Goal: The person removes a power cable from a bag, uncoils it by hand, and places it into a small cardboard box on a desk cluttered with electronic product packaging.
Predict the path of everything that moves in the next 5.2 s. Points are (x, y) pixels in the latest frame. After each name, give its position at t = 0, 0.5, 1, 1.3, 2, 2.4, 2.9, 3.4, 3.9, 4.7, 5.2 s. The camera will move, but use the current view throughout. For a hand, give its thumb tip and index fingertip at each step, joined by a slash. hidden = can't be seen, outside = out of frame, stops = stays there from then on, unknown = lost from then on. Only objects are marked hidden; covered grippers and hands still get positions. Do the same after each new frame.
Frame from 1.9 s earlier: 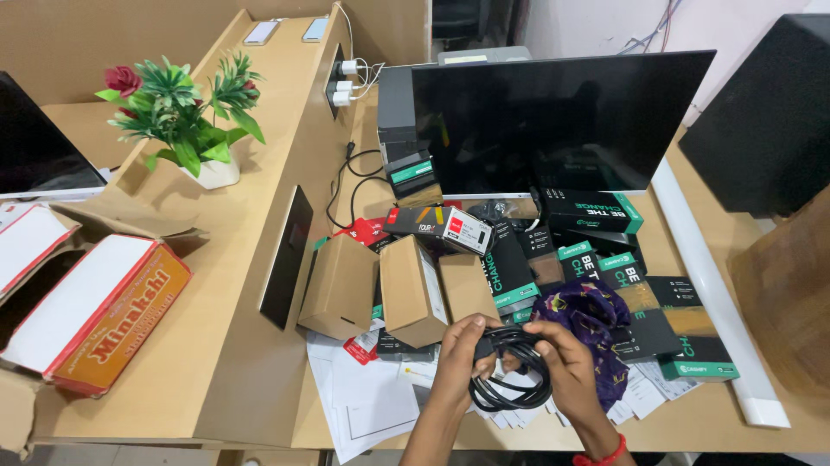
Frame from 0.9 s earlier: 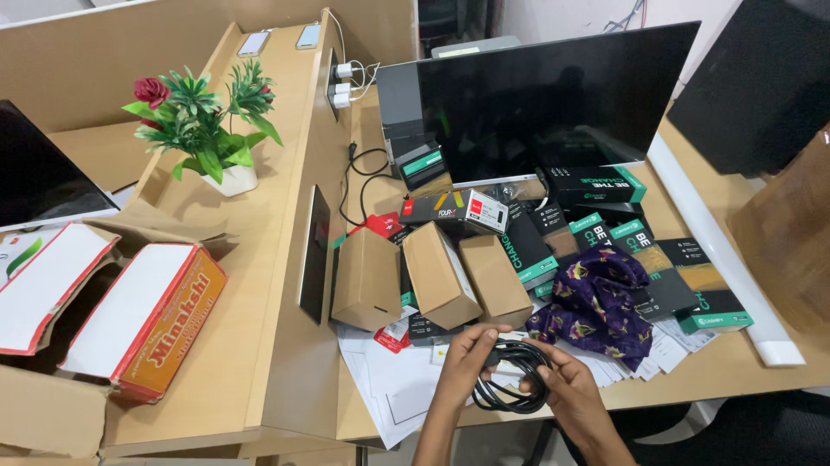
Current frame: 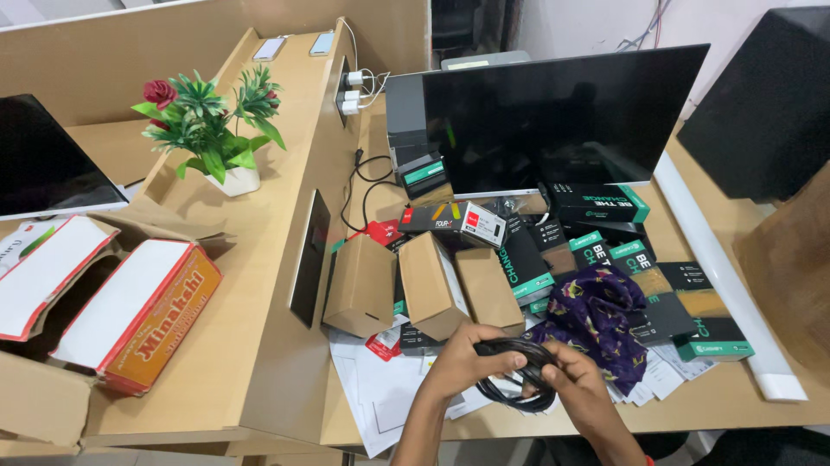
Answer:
coiled black cable: (516, 373) (600, 370) (666, 376) (672, 367) (691, 353) (733, 317) outside outside hidden hidden hidden
purple floral cloth: (595, 320) (595, 320) (595, 320) (595, 320) (595, 320) (595, 320) (595, 320) (595, 320) (602, 311) (539, 324) (539, 335)
left hand: (520, 359)/(517, 358) (590, 340)/(588, 340) (651, 343)/(657, 360) (646, 322)/(648, 342) (687, 326)/(678, 328) (685, 276)/(698, 291) outside outside (639, 306)/(621, 288) (506, 258)/(502, 238) (500, 239)/(497, 238)
right hand: (544, 366)/(530, 358) (624, 357)/(599, 370) (672, 349)/(658, 365) (688, 356)/(675, 321) (706, 327)/(698, 321) (751, 342)/(738, 313) outside outside (654, 296)/(656, 264) (561, 298)/(548, 285) (557, 306)/(545, 295)

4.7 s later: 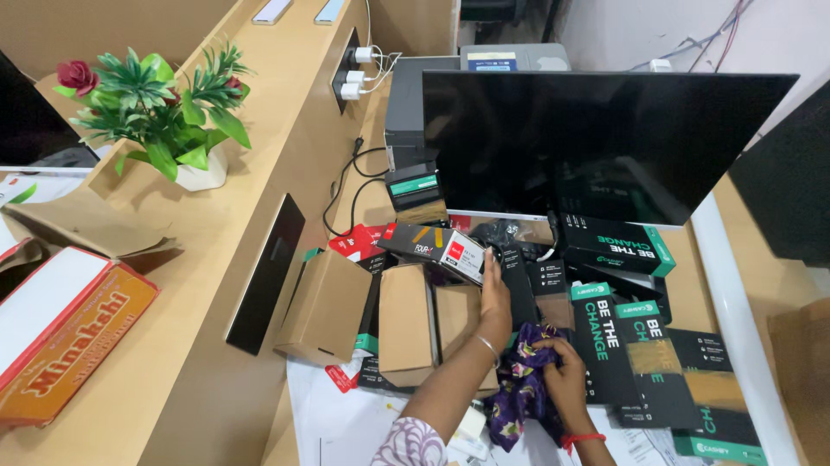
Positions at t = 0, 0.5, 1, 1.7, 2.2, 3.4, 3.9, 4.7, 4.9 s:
purple floral cloth: (524, 382) (524, 390) (524, 393) (579, 386) (528, 379) (581, 380) (547, 455) (567, 445) (590, 435)
black power cable with plug and white tag: (490, 246) (481, 256) (506, 238) (472, 322) (429, 381) outside outside (416, 459) (471, 436)
left hand: (497, 302)/(497, 277) (493, 279)/(491, 275) (505, 220)/(511, 236) (572, 359)/(564, 361) (514, 441)/(500, 446) (472, 455)/(469, 439) (493, 319)/(496, 321) outside/(56, 410) (410, 365)/(397, 367)
right hand: (551, 363)/(538, 345) (546, 368)/(535, 354) (551, 363)/(537, 350) (589, 369)/(580, 343) (558, 360)/(547, 345) (627, 328)/(623, 333) (542, 423)/(543, 402) (596, 422)/(585, 409) (621, 388)/(626, 378)

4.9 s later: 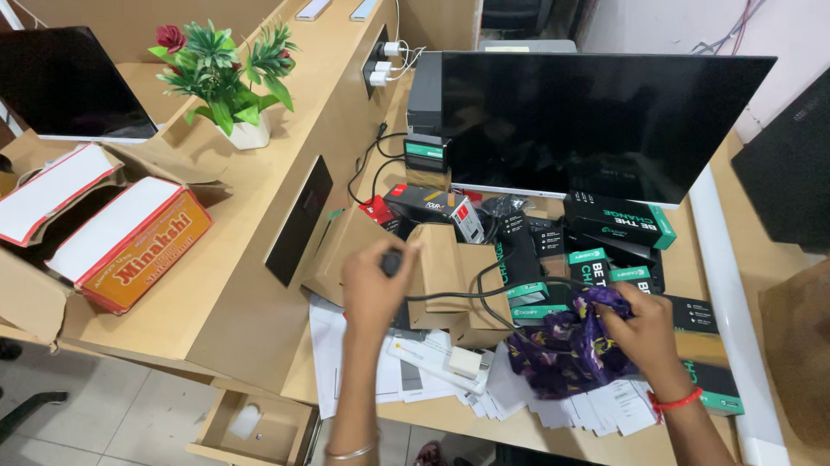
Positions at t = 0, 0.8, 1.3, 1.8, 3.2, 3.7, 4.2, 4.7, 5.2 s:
purple floral cloth: (571, 347) (555, 369) (553, 357) (566, 304) (589, 334) (589, 306) (515, 340) (572, 331) (582, 334)
black power cable with plug and white tag: (464, 295) (476, 355) (401, 305) (430, 296) (295, 335) (362, 285) (304, 303) (284, 307) (503, 282)
left hand: (420, 246)/(411, 251) (535, 320)/(514, 331) (359, 289)/(372, 311) (432, 295)/(423, 297) (275, 338)/(308, 344) (320, 274)/(348, 278) (275, 293)/(311, 308) (241, 308)/(269, 305) (503, 276)/(487, 254)
right hand: (599, 308)/(604, 301) (570, 306)/(566, 290) (562, 281)/(556, 274) (601, 255)/(603, 245) (584, 281)/(581, 259) (601, 256)/(601, 243) (518, 288)/(508, 274) (564, 273)/(559, 271) (511, 291)/(517, 281)

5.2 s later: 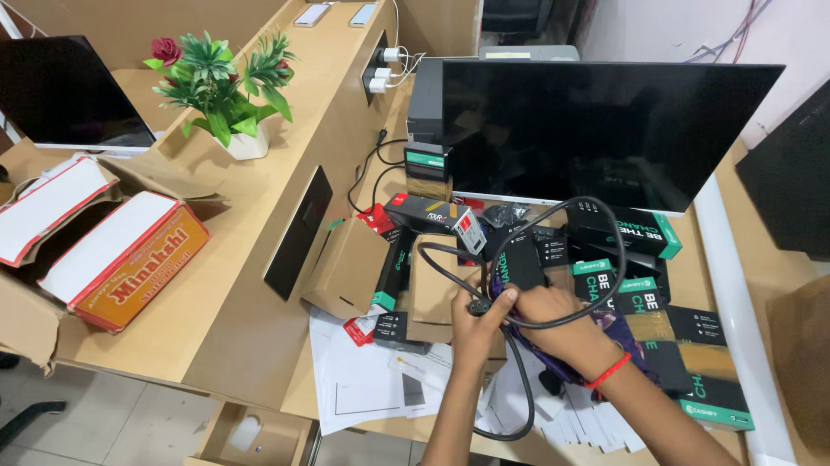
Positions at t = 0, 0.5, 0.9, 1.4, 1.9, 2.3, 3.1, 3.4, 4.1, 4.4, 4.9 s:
purple floral cloth: (590, 352) (545, 347) (587, 332) (639, 360) (609, 344) (568, 345) (623, 345) (549, 353) (550, 373) (540, 369) (566, 370)
black power cable with plug and white tag: (508, 298) (439, 295) (354, 320) (292, 348) (336, 317) (503, 310) (470, 319) (500, 317) (476, 311) (468, 308) (500, 330)
left hand: (509, 294)/(492, 269) (430, 276)/(439, 291) (322, 305)/(352, 320) (237, 346)/(267, 349) (338, 303)/(335, 293) (529, 319)/(528, 302) (483, 310)/(483, 322) (518, 313)/(520, 324) (489, 298)/(494, 310) (489, 297)/(490, 309) (531, 319)/(527, 321)
right hand: (517, 307)/(522, 296) (532, 317)/(523, 287) (579, 289)/(569, 275) (619, 300)/(610, 282) (606, 287)/(600, 272) (561, 309)/(553, 279) (704, 283)/(685, 279) (554, 332)/(548, 313) (548, 358)/(542, 325) (536, 344)/(541, 322) (588, 336)/(587, 363)

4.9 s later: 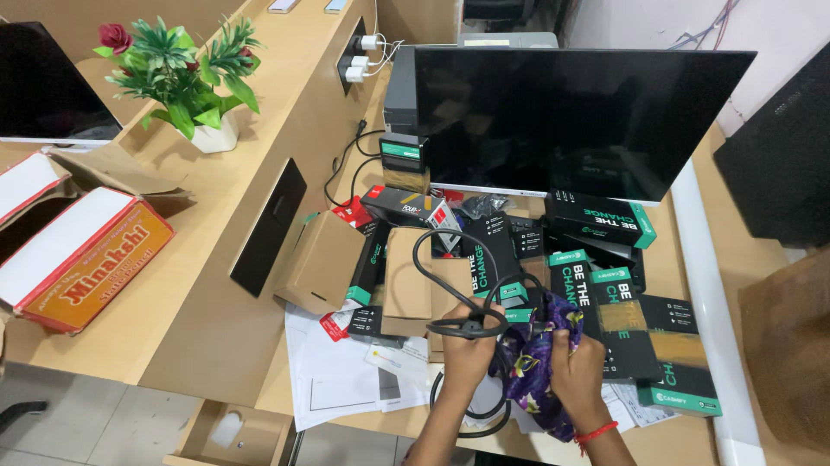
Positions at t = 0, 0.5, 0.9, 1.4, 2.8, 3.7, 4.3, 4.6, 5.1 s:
purple floral cloth: (538, 362) (591, 367) (626, 363) (578, 365) (592, 353) stops
black power cable with plug and white tag: (472, 324) (503, 322) (508, 257) (528, 235) (536, 271) (461, 316) (415, 324) (399, 318) (475, 356)
left hand: (500, 312)/(496, 314) (539, 320)/(537, 324) (546, 262)/(545, 263) (559, 222)/(544, 220) (459, 280)/(447, 257) (433, 325)/(448, 360) (338, 288)/(367, 280) (335, 277)/(369, 252) (487, 338)/(477, 375)
right hand: (559, 328)/(561, 355) (652, 313)/(624, 315) (724, 295)/(714, 302) (615, 295)/(635, 287) (697, 274)/(695, 257) (475, 349)/(487, 311) (419, 354)/(421, 345) (433, 359)/(440, 353) (451, 379)/(475, 356)

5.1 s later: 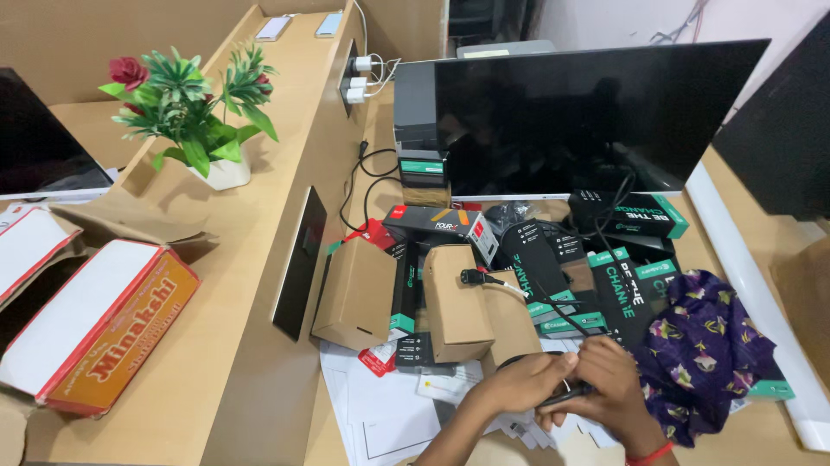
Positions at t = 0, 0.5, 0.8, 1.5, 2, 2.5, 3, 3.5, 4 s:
black power cable with plug and white tag: (560, 375) (565, 390) (563, 353) (535, 292) (490, 321) (519, 344) (519, 283) (394, 234) (429, 218)
left hand: (571, 354)/(559, 395) (580, 424)/(558, 446) (528, 366)/(538, 399) (610, 325)/(606, 291) (518, 297)/(512, 305) (535, 354)/(531, 376) (464, 252)/(479, 279) (406, 229)/(420, 231) (467, 190)/(455, 193)
right hand: (543, 404)/(565, 375) (592, 396)/(595, 377) (614, 356)/(592, 360) (517, 336)/(518, 316) (517, 349)/(535, 327) (553, 285)/(543, 298) (505, 271)/(499, 270) (473, 293)/(479, 286) (514, 237)/(543, 229)

